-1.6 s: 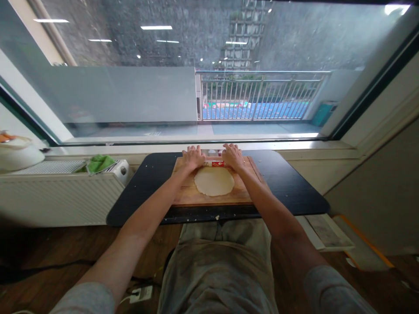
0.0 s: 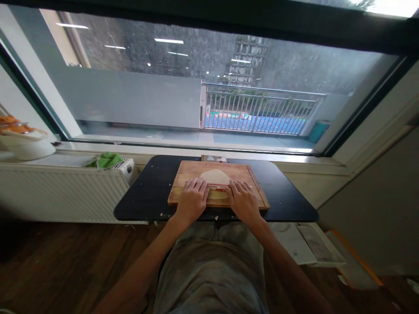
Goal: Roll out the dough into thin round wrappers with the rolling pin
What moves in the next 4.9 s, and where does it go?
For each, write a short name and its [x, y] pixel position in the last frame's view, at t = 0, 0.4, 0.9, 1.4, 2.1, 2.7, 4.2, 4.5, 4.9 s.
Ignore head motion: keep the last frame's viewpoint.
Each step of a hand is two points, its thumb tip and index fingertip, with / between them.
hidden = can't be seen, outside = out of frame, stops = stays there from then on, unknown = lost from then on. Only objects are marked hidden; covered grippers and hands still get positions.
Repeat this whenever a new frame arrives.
wooden rolling pin with red label: [217, 188] [217, 181] [217, 172] [217, 170] [216, 167] [215, 166] [217, 179] [218, 182] [218, 186]
left hand: [208, 189]/[208, 182] [209, 182]/[209, 169] [211, 173]/[208, 161] [210, 168]/[210, 158] [212, 165]/[212, 156] [212, 161]/[211, 153] [210, 179]/[212, 179] [208, 180]/[211, 180] [205, 186]/[213, 182]
right hand: [228, 188]/[228, 181] [226, 180]/[228, 168] [222, 171]/[225, 161] [218, 172]/[216, 162] [217, 167]/[214, 160] [215, 165]/[213, 159] [221, 187]/[215, 180] [224, 180]/[219, 176] [225, 185]/[219, 181]

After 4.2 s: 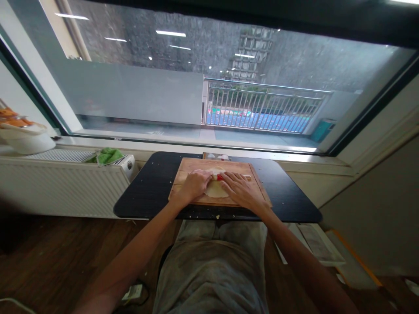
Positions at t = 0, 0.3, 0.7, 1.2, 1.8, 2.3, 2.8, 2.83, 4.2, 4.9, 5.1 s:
wooden rolling pin with red label: [218, 177] [219, 180] [219, 184] [220, 189] [220, 193] [220, 195] [220, 195] [220, 195] [219, 179] [218, 189] [219, 192]
left hand: [211, 177]/[213, 177] [209, 178]/[212, 177] [206, 184]/[214, 180] [206, 190]/[214, 186] [208, 194]/[214, 190] [208, 196]/[214, 191] [211, 199]/[211, 193] [211, 199]/[211, 193] [208, 172]/[207, 168] [206, 186]/[204, 183] [205, 190]/[204, 183]
right hand: [223, 185]/[217, 178] [225, 179]/[220, 174] [227, 183]/[220, 179] [228, 192]/[219, 186] [227, 194]/[218, 189] [227, 195]/[220, 191] [225, 197]/[219, 191] [225, 198]/[219, 192] [235, 178]/[230, 173] [239, 189]/[234, 181] [240, 195]/[237, 185]

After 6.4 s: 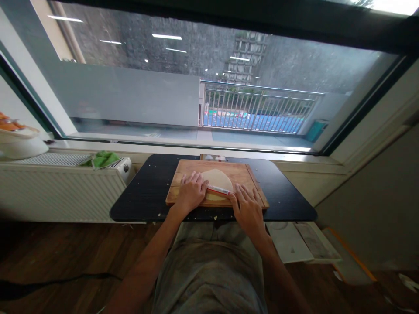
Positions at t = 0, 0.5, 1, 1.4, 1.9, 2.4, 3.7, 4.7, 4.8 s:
wooden rolling pin with red label: [217, 189] [215, 184] [216, 190] [215, 193] [215, 195] [215, 190] [214, 190] [214, 199] [215, 197]
left hand: [206, 181]/[205, 177] [208, 185]/[206, 181] [206, 181]/[207, 183] [205, 182]/[207, 182] [205, 183]/[207, 179] [205, 183]/[206, 179] [204, 185]/[205, 180] [201, 193]/[202, 187] [201, 194]/[202, 187]

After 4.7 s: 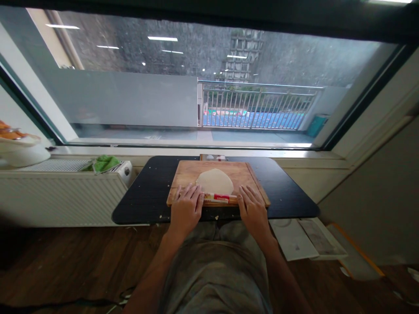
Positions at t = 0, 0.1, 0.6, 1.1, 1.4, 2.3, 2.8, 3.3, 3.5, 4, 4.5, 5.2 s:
wooden rolling pin with red label: [215, 198] [216, 196] [216, 196] [215, 191] [214, 195] [212, 188] stops
left hand: [202, 193]/[203, 186] [202, 194]/[203, 187] [203, 192]/[204, 186] [202, 187]/[203, 185] [201, 193]/[202, 188] [197, 184]/[196, 181] [199, 192]/[196, 180] stops
right hand: [239, 194]/[236, 186] [239, 194]/[237, 185] [237, 189]/[234, 182] [234, 182]/[229, 183] [235, 193]/[230, 188] [229, 185]/[228, 181] [229, 180]/[226, 182] [228, 181]/[226, 183] [218, 186]/[223, 179] [206, 193]/[211, 181] [205, 192]/[208, 183] [206, 190]/[208, 184]

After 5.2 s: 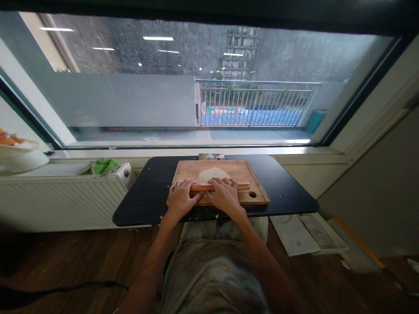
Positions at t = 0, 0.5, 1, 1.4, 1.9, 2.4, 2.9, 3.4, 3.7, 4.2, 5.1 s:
right hand: [205, 190]/[207, 183] [208, 192]/[207, 182] [218, 191]/[213, 180] [222, 187]/[220, 179] [219, 194]/[220, 180] stops

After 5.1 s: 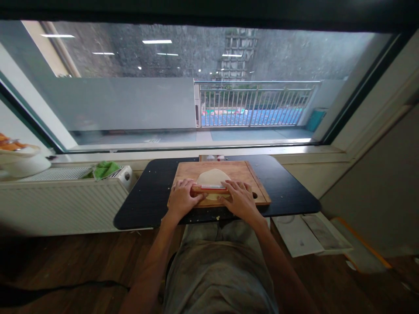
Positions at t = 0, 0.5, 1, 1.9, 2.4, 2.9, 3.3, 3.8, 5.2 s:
wooden rolling pin with red label: [211, 188] [211, 187] [211, 188] [212, 177] [211, 178] [213, 183] [214, 182] [215, 172] [212, 174]
left hand: [204, 192]/[198, 185] [204, 192]/[198, 183] [205, 192]/[198, 184] [198, 166]/[197, 155] unknown
right hand: [220, 195]/[220, 182] [219, 195]/[220, 182] [220, 195]/[221, 182] [224, 171]/[221, 165] [226, 174]/[222, 168] [227, 180]/[223, 175] [226, 178]/[224, 172] [225, 163]/[224, 156] [218, 176]/[218, 172]

